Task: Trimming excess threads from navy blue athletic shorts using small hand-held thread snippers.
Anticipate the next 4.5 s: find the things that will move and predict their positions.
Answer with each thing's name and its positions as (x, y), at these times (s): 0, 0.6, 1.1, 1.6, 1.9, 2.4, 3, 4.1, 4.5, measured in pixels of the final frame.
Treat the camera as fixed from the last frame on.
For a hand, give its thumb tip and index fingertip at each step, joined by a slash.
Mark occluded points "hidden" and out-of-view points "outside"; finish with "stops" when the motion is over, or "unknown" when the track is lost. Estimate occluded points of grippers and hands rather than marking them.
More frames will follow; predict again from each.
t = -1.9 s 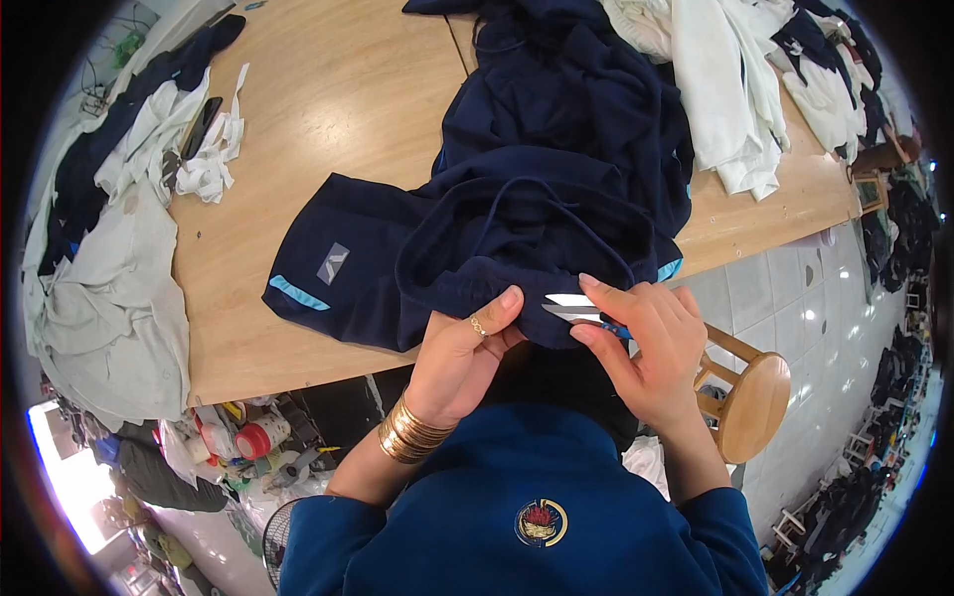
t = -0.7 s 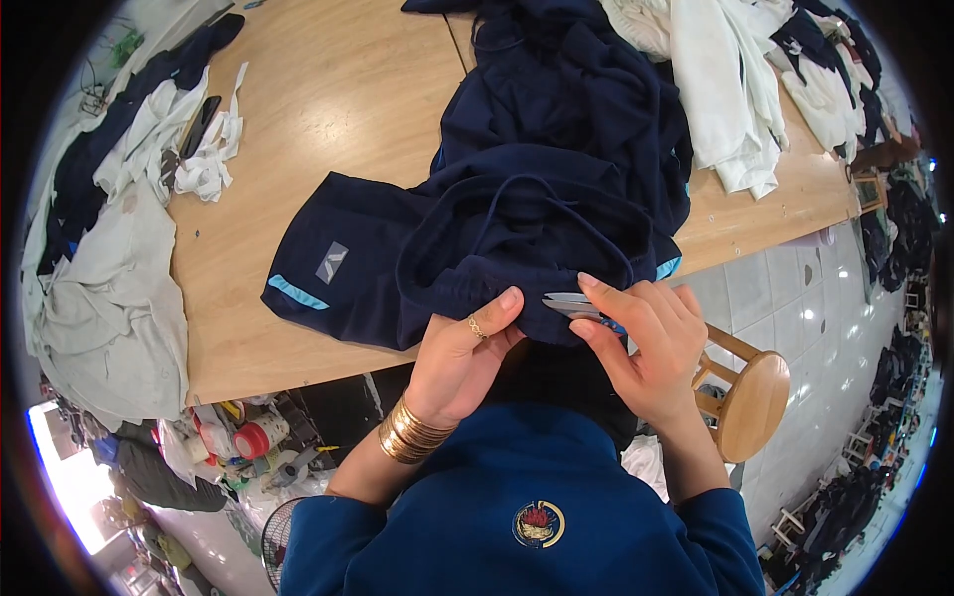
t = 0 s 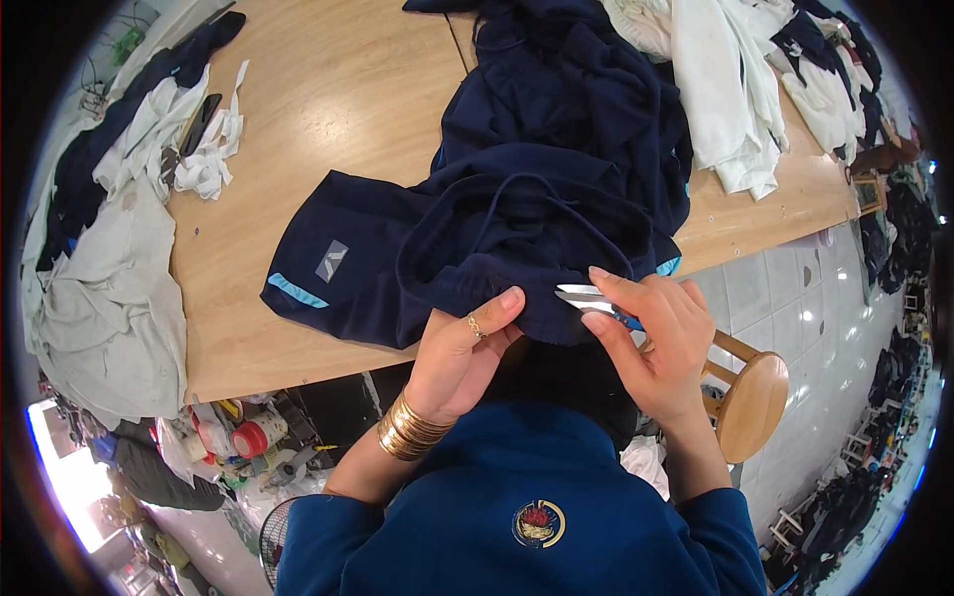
blue-handled thread snippers: (601, 302) (588, 305) (590, 303) (577, 298) (599, 290) (604, 298) (588, 299) (589, 312) (586, 312)
left hand: (512, 288)/(523, 266) (510, 288)/(522, 274) (513, 288)/(522, 272) (512, 286)/(527, 273) (512, 282)/(525, 265) (500, 276)/(521, 263) (499, 278)/(520, 262) (520, 306)/(515, 266) (526, 311)/(518, 268)

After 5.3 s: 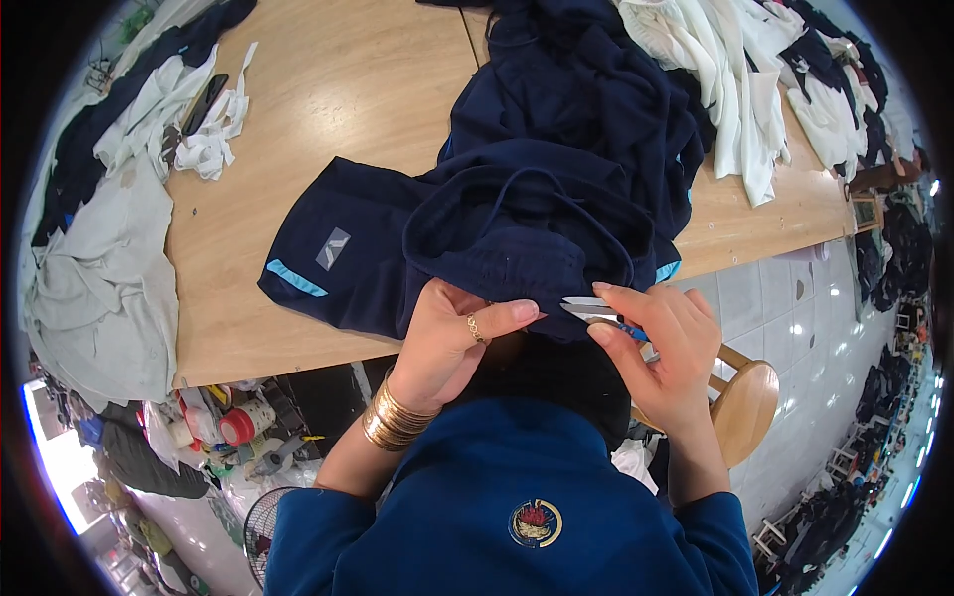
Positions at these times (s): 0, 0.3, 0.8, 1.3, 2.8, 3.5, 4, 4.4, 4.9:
navy blue athletic shorts: (473, 238) (474, 238) (474, 239) (472, 240) (469, 246) (405, 210) (408, 233) (418, 240) (435, 258)
left hand: (528, 312)/(526, 262) (531, 314)/(525, 260) (529, 314)/(524, 261) (479, 264)/(523, 288) (518, 288)/(534, 303) (537, 73)/(543, 86) (595, 260)/(583, 225) (567, 253)/(558, 235) (568, 307)/(568, 268)
right hand: (594, 323)/(608, 293) (586, 327)/(598, 296) (592, 320)/(605, 292) (567, 318)/(585, 295) (580, 327)/(608, 299) (632, 142)/(621, 116) (647, 195)/(640, 182) (630, 232)/(639, 228) (614, 264)/(615, 246)

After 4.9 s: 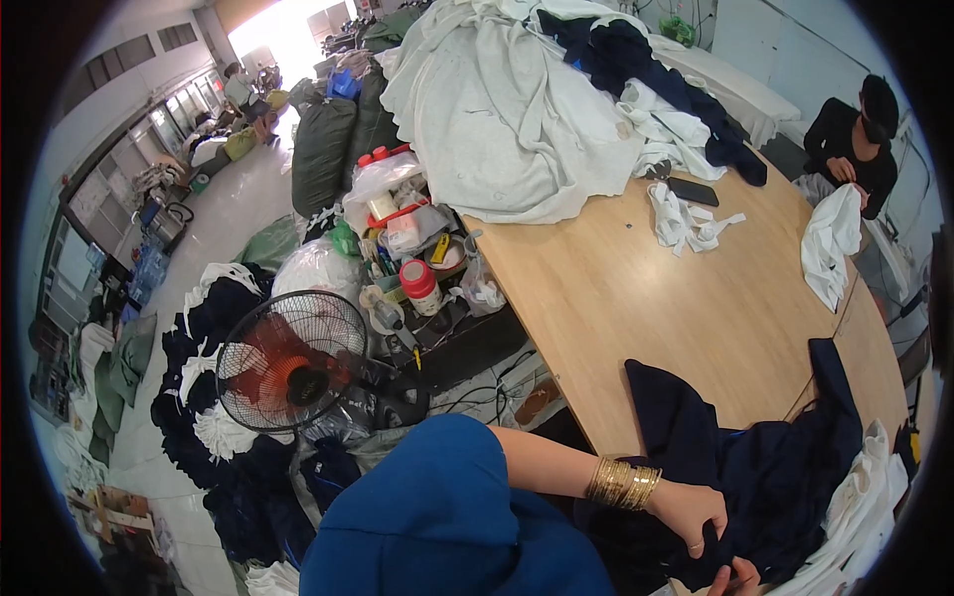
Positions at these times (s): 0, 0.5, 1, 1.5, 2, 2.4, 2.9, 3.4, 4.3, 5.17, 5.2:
navy blue athletic shorts: (690, 466) (689, 470) (680, 473) (712, 504) stops
blue-handled thread snippers: hidden hidden hidden outside (723, 590) outside (702, 583) stops
left hand: (692, 555)/(708, 543) (682, 567)/(697, 549) (687, 562)/(698, 550) (685, 559)/(691, 553) (703, 542)/(695, 550) (704, 546)/(698, 553) stops
right hand: (725, 563)/(734, 557) (717, 568)/(717, 572) (724, 555)/(719, 561) (699, 575)/(718, 568) (712, 567)/(718, 568) (719, 582)/(729, 583) (692, 579)/(707, 586) stops

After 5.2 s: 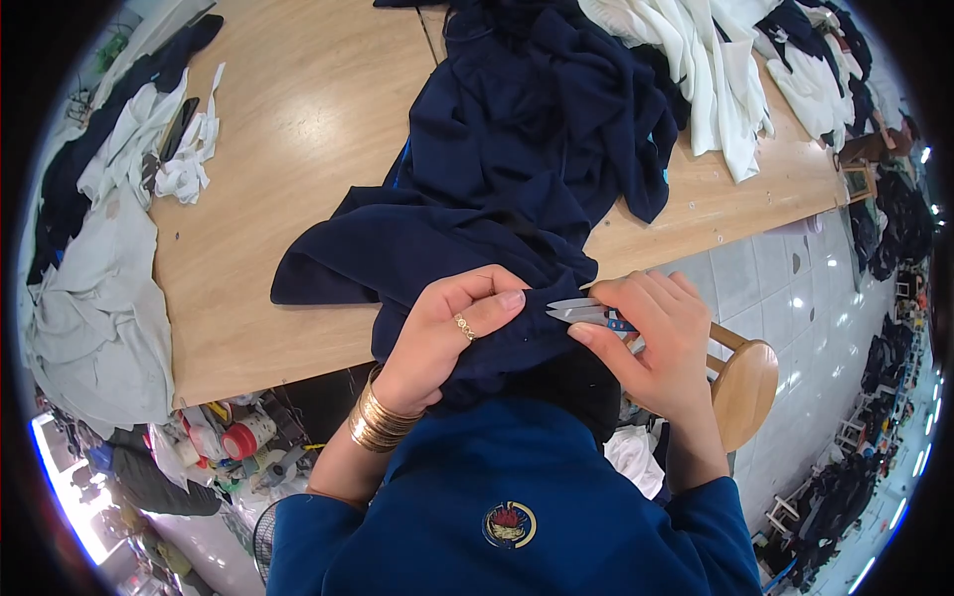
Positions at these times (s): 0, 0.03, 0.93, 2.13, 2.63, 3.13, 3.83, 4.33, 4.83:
navy blue athletic shorts: (455, 264) (455, 264) (455, 265) (457, 251) (435, 272) (393, 275) (413, 272) (446, 277) (442, 279)
blue-handled thread snippers: (590, 313) (591, 313) (607, 303) (598, 297) (611, 272) (623, 248) (612, 283) (617, 301) (617, 311)
left hand: (515, 296)/(533, 303) (516, 296)/(533, 303) (526, 302)/(539, 305) (522, 286)/(535, 294) (570, 277)/(574, 285) (528, 342)/(518, 293) (497, 351)/(506, 316) (507, 353)/(517, 317) (521, 357)/(526, 317)
right hand: (574, 329)/(603, 304) (575, 329)/(604, 303) (587, 318)/(616, 296) (578, 319)/(607, 290) (624, 252)/(630, 250) (593, 269)/(600, 255) (572, 281)/(565, 294) (568, 294)/(572, 281) (579, 298)/(577, 285)

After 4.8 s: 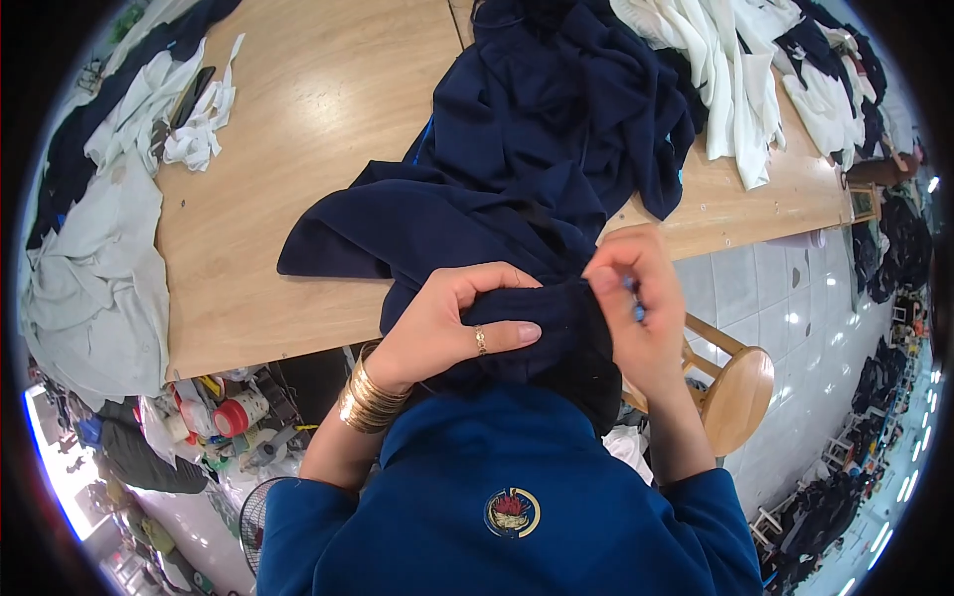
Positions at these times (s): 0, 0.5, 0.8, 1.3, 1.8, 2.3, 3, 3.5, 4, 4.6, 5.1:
navy blue athletic shorts: (462, 253) (466, 251) (467, 251) (469, 250) (466, 251) (467, 250) (463, 233) (459, 225) stops
blue-handled thread snippers: (634, 297) (598, 301) (589, 302) (597, 301) (588, 305) (616, 287) (642, 301) (614, 330) (592, 324) (602, 318) (599, 331)
left hand: (538, 336)/(543, 298) (532, 331)/(542, 295) (532, 336)/(544, 297) (530, 338)/(542, 300) (534, 340)/(544, 302) (539, 338)/(545, 306) (507, 307)/(509, 280) (518, 314)/(500, 275) (525, 324)/(506, 280) unknown
right hand: (597, 282)/(597, 267) (577, 321)/(602, 280) (573, 325)/(600, 286) (581, 320)/(609, 290) (574, 324)/(604, 293) (571, 307)/(583, 277) (589, 303)/(596, 282) (572, 345)/(581, 309) (572, 344)/(600, 307) (580, 335)/(610, 305) (579, 348)/(611, 317)

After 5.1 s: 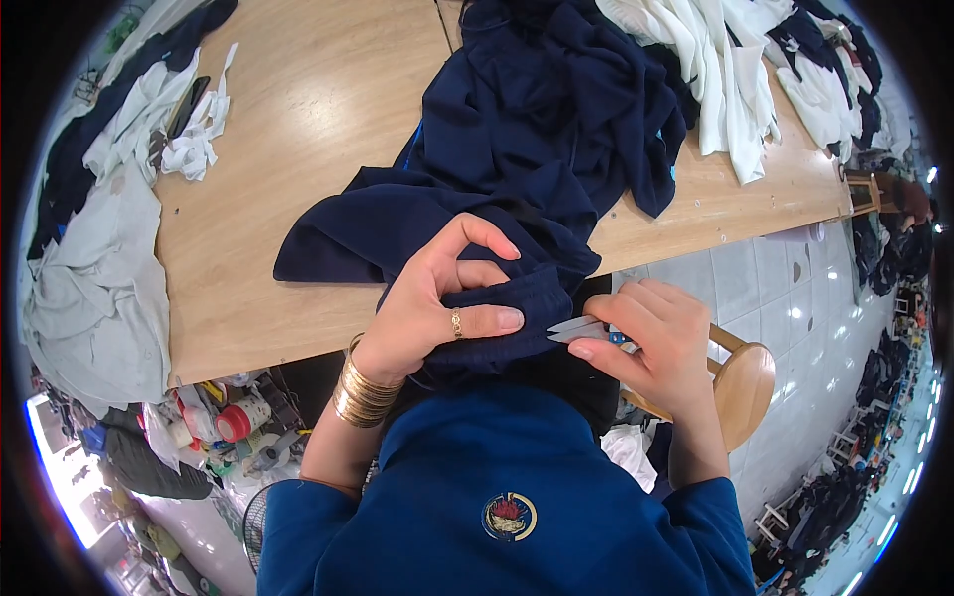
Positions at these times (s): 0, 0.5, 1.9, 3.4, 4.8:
navy blue athletic shorts: (440, 228) (439, 226) (449, 238) (457, 253) (450, 252)
blue-handled thread snippers: (589, 331) (589, 334) (626, 293) (632, 298) (639, 318)
left hand: (518, 323)/(505, 252) (516, 321)/(505, 252) (529, 342)/(533, 270) (524, 354)/(526, 325) (530, 338)/(543, 305)
right hand: (568, 349)/(601, 317) (562, 351)/(597, 320) (573, 285)/(578, 271) (582, 313)/(586, 309) (580, 312)/(582, 293)

